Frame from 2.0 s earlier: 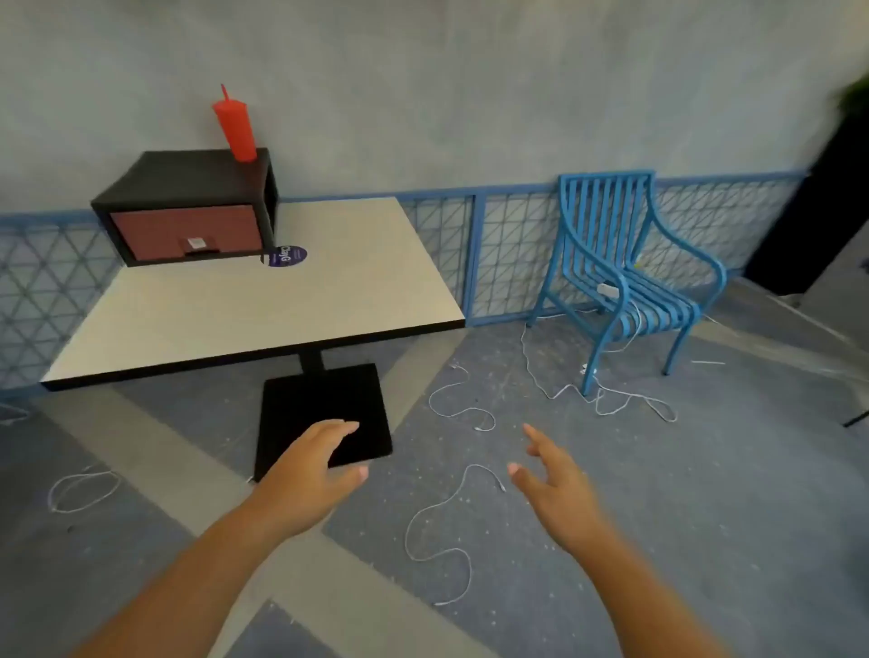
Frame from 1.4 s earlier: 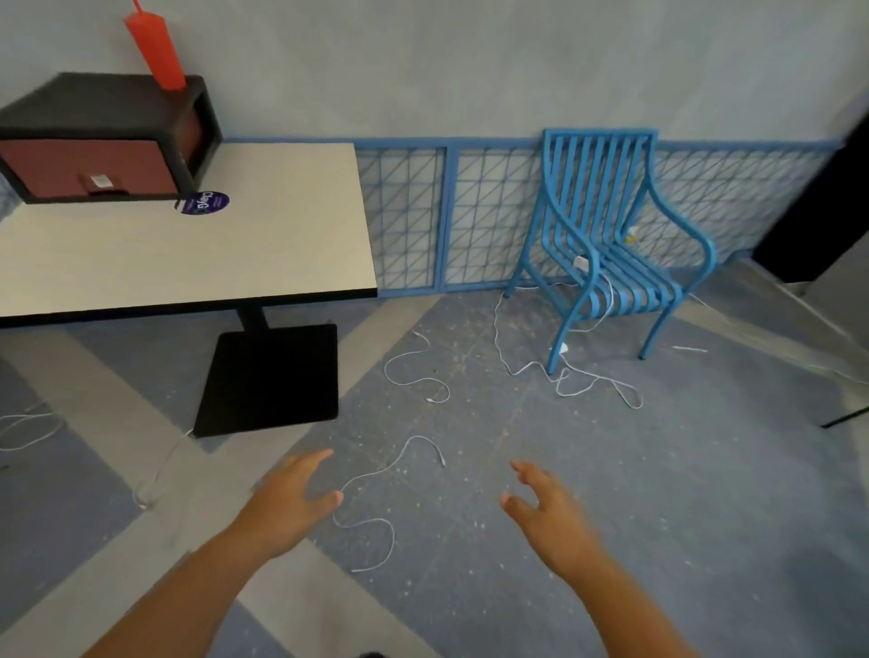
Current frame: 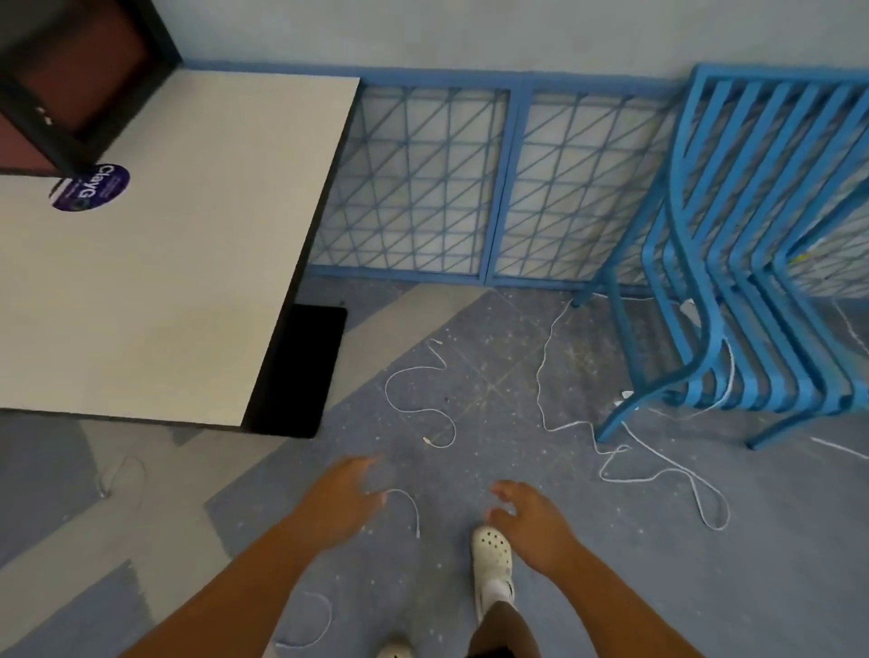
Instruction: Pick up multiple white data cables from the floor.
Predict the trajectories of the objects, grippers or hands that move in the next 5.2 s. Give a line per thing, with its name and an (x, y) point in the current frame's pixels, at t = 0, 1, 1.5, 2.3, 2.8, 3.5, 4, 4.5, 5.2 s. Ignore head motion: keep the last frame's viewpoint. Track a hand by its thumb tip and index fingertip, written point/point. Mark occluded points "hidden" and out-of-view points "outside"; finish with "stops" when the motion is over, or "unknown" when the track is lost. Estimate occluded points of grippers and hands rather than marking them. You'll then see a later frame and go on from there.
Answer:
white data cable: (391, 399) (391, 399) (391, 399) (386, 387) (385, 389) (408, 387) (416, 425) (384, 502) (402, 476)
left hand: (385, 493)/(377, 455) (419, 437)/(412, 426) (413, 451)/(402, 435) (408, 464)/(396, 439) (406, 465)/(393, 440) (415, 406)/(428, 410) (353, 428)/(369, 429) (332, 478)/(354, 481) (365, 477)/(376, 488)
right hand: (489, 505)/(488, 480) (457, 414)/(456, 406) (442, 417)/(440, 412) (437, 436)/(435, 433) (428, 427)/(429, 431) (425, 429)/(422, 426) (444, 431)/(439, 432) (435, 503)/(429, 489) (432, 513)/(425, 509)

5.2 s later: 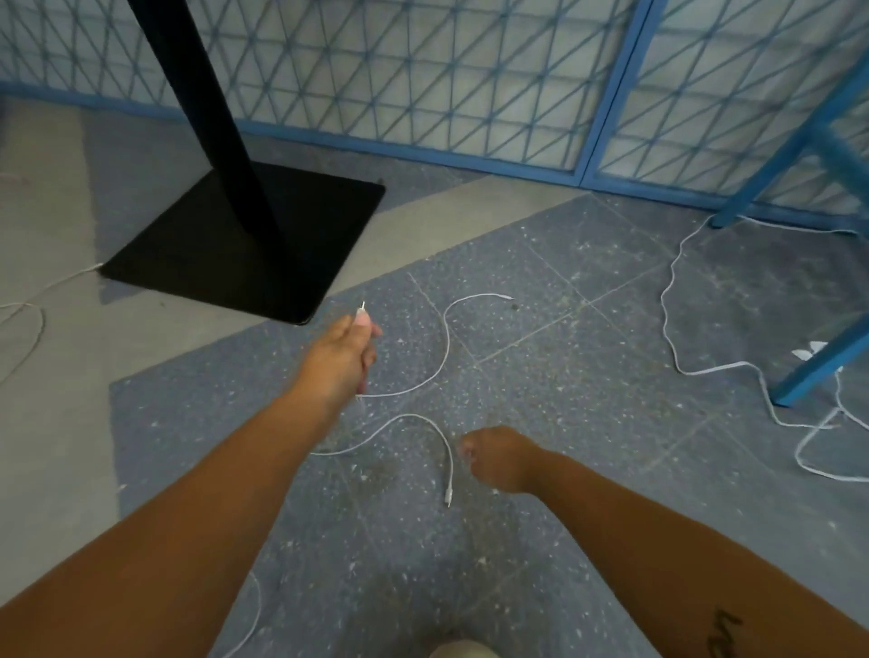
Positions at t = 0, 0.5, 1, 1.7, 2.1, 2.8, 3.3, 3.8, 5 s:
white data cable: (432, 377) (429, 366) (431, 359) (353, 359) (417, 387) (471, 249) outside outside outside
white data cable: (333, 452) (333, 452) (287, 442) (311, 423) (277, 452) (368, 356) (15, 288) outside outside
left hand: (363, 309)/(381, 336) (395, 344)/(415, 341) (406, 335)/(422, 330) (454, 322)/(469, 331) (432, 338)/(443, 337) (305, 164)/(307, 155) outside unknown
right hand: (478, 460)/(463, 454) (450, 483)/(442, 474) (464, 489)/(456, 482) (452, 324)/(453, 335) (426, 346)/(417, 354) (288, 157)/(282, 184) outside outside outside

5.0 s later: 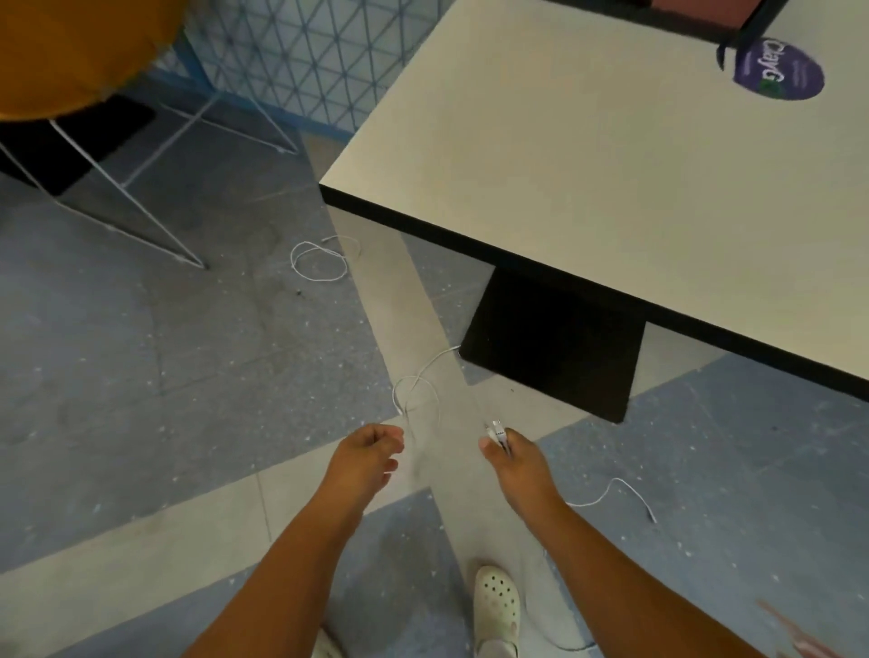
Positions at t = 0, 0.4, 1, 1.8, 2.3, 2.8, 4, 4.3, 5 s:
white data cable: (581, 505) (470, 470) (387, 392) (385, 398) (399, 430) (382, 421) (388, 399) (385, 412) (348, 357)
white data cable: (550, 640) hidden hidden (374, 431) (380, 454) (380, 426) (355, 392) (357, 395) (342, 363)
white data cable: (405, 384) (405, 384) (405, 384) (405, 384) (405, 384) (405, 384) (422, 381) (411, 393) (362, 340)
left hand: (399, 438)/(406, 435) (309, 392)/(309, 387) (309, 307)/(309, 305) (287, 309)/(285, 308) (328, 326)/(327, 328) (371, 336)/(369, 344) (362, 300)/(350, 308) (364, 303)/(358, 312) (364, 285)/(367, 297)
right hand: (481, 439)/(488, 457) (406, 405)/(409, 414) (338, 366)/(333, 377) (334, 384)/(336, 392) (364, 387)/(363, 393) (369, 334)/(383, 327) (395, 409)/(401, 404) (387, 369)/(383, 368) (367, 289)/(360, 294)

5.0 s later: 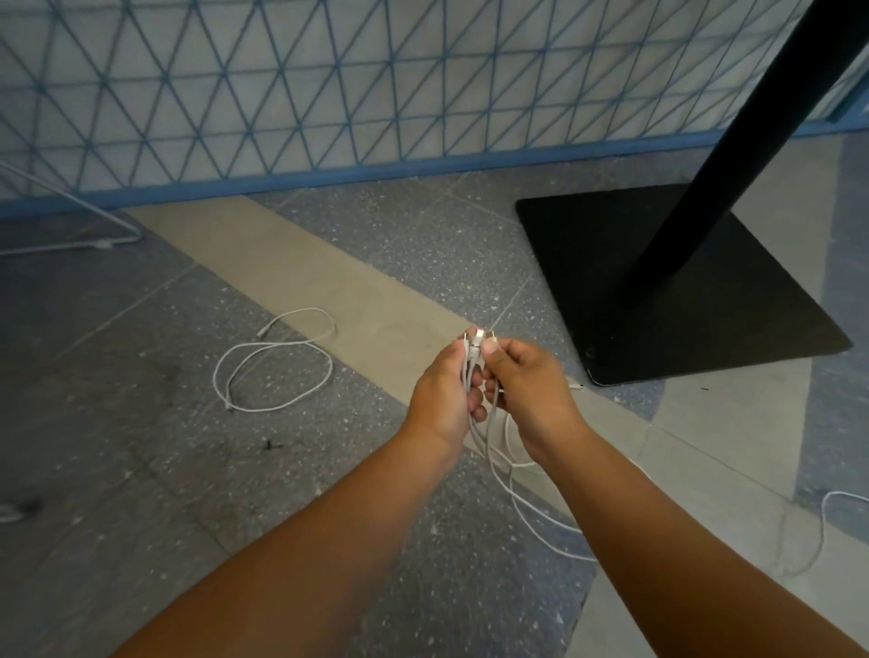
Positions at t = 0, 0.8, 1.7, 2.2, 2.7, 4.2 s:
white data cable: (557, 522) (498, 505) (439, 480) (434, 480) (444, 481) (461, 489)
white data cable: (557, 549) (509, 546) (458, 516) (455, 513) (464, 520) hidden
white data cable: (513, 459) (579, 451) (527, 438) (524, 437) (538, 440) hidden
white data cable: (274, 369) (274, 369) (274, 369) (300, 369) (301, 361) (421, 320)
left hand: (462, 338)/(497, 355) (358, 400)/(362, 399) (263, 400)/(249, 389) (248, 404)/(247, 404) (258, 361)/(259, 359) (470, 384)/(471, 419)
right hand: (478, 341)/(467, 360) (428, 375)/(435, 385) (394, 384)/(403, 402) (391, 389)/(398, 406) (398, 382)/(407, 398) (474, 321)/(484, 334)

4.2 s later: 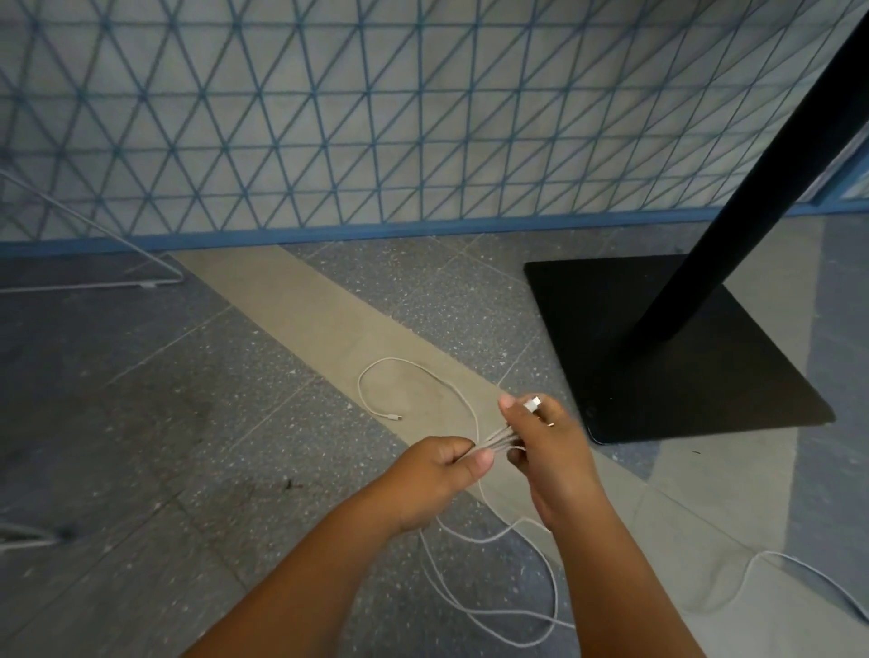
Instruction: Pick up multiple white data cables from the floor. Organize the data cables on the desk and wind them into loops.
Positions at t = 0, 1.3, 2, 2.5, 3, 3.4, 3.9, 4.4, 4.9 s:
white data cable: (482, 540) (473, 526) (458, 488) (565, 449) hidden hidden hidden hidden hidden
white data cable: (455, 393) (426, 382) (366, 299) outside hidden hidden hidden hidden hidden
left hand: (491, 448)/(492, 480) (502, 428)/(518, 467) (493, 398)/(509, 410) (583, 366)/(578, 353) unknown
right hand: (496, 395)/(504, 407) (499, 423)/(478, 371) (427, 345)/(423, 358) (518, 68)/(497, 138) unknown

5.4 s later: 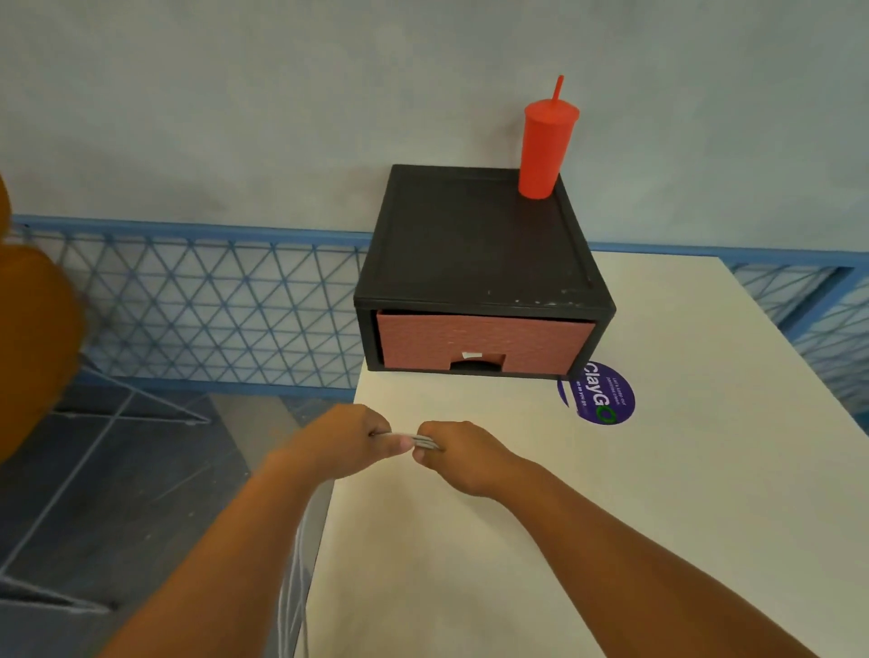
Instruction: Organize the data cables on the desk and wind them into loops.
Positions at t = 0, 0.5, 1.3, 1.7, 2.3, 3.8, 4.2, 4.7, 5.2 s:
white data cable: (296, 570) (347, 546) (437, 473) (501, 477) (559, 491) (624, 494) (625, 491) (610, 491) (575, 488)
left hand: (415, 436)/(367, 452) (417, 499)/(395, 516) (425, 481)/(393, 487) (485, 476)/(461, 488) (526, 481)/(518, 484) (555, 487)/(544, 481) (552, 482)/(538, 478) (559, 482)/(546, 476) (567, 483)/(554, 478)
right hand: (414, 448)/(423, 459) (495, 468)/(506, 477) (518, 490)/(538, 500) (581, 499)/(609, 507) (738, 515)/(771, 524) outside outside outside (609, 500)/(584, 472)

